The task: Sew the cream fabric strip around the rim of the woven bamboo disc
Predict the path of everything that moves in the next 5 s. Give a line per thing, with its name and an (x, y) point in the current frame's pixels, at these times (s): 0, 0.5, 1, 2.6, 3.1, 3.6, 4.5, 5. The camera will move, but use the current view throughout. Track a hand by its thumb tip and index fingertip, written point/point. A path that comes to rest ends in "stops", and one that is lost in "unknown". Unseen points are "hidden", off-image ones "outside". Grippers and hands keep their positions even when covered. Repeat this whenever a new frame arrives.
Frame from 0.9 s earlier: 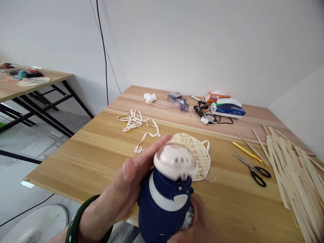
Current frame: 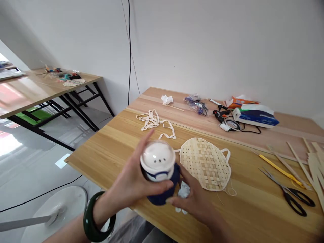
navy water bottle with clear domed lid: (160, 174) (106, 128) (110, 127) stops
crumpled white tissue: (183, 194) (217, 185) (214, 173) (216, 186) (212, 160) (201, 158) (178, 130) (170, 124)
left hand: (171, 180)/(151, 128) (115, 119)/(81, 106) (165, 155)/(165, 153) (227, 168)/(223, 174) (216, 148)/(222, 155) (217, 169)/(219, 179) (181, 122)/(179, 130) (169, 117)/(173, 117)
right hand: (169, 198)/(173, 161) (224, 169)/(213, 167) (217, 170)/(210, 163) (222, 169)/(202, 159) unknown

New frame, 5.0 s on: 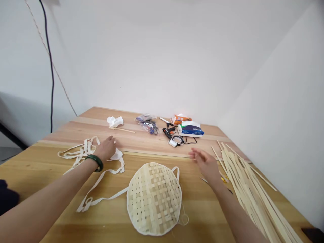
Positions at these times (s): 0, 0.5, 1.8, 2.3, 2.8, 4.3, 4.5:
crumpled white tissue: (116, 154) (117, 146) (110, 156) (109, 157) (113, 152) (96, 171) (96, 171)
large white tissue sheet: hidden (192, 120) (213, 124) (209, 123) (205, 121) outside outside
left hand: (113, 146)/(119, 144) (110, 148)/(116, 150) (109, 146)/(113, 151) (108, 148)/(113, 149) (112, 146)/(117, 146) unknown
right hand: (195, 151)/(190, 150) (191, 122)/(193, 119) (204, 110)/(206, 114) unknown

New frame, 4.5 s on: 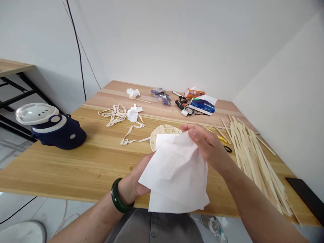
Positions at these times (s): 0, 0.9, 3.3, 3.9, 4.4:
large white tissue sheet: (176, 173) (174, 179) hidden hidden (164, 154)
left hand: (172, 150)/(183, 152) (169, 163)/(177, 156) unknown
right hand: (185, 130)/(178, 131) (176, 146)/(172, 128) unknown

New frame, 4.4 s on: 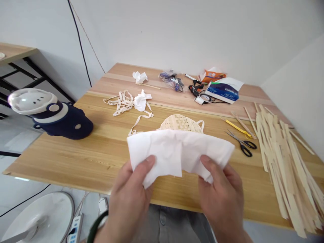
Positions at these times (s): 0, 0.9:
left hand: (151, 168)/(152, 162) (161, 145)/(169, 141)
right hand: (202, 160)/(190, 158) (184, 150)/(182, 152)

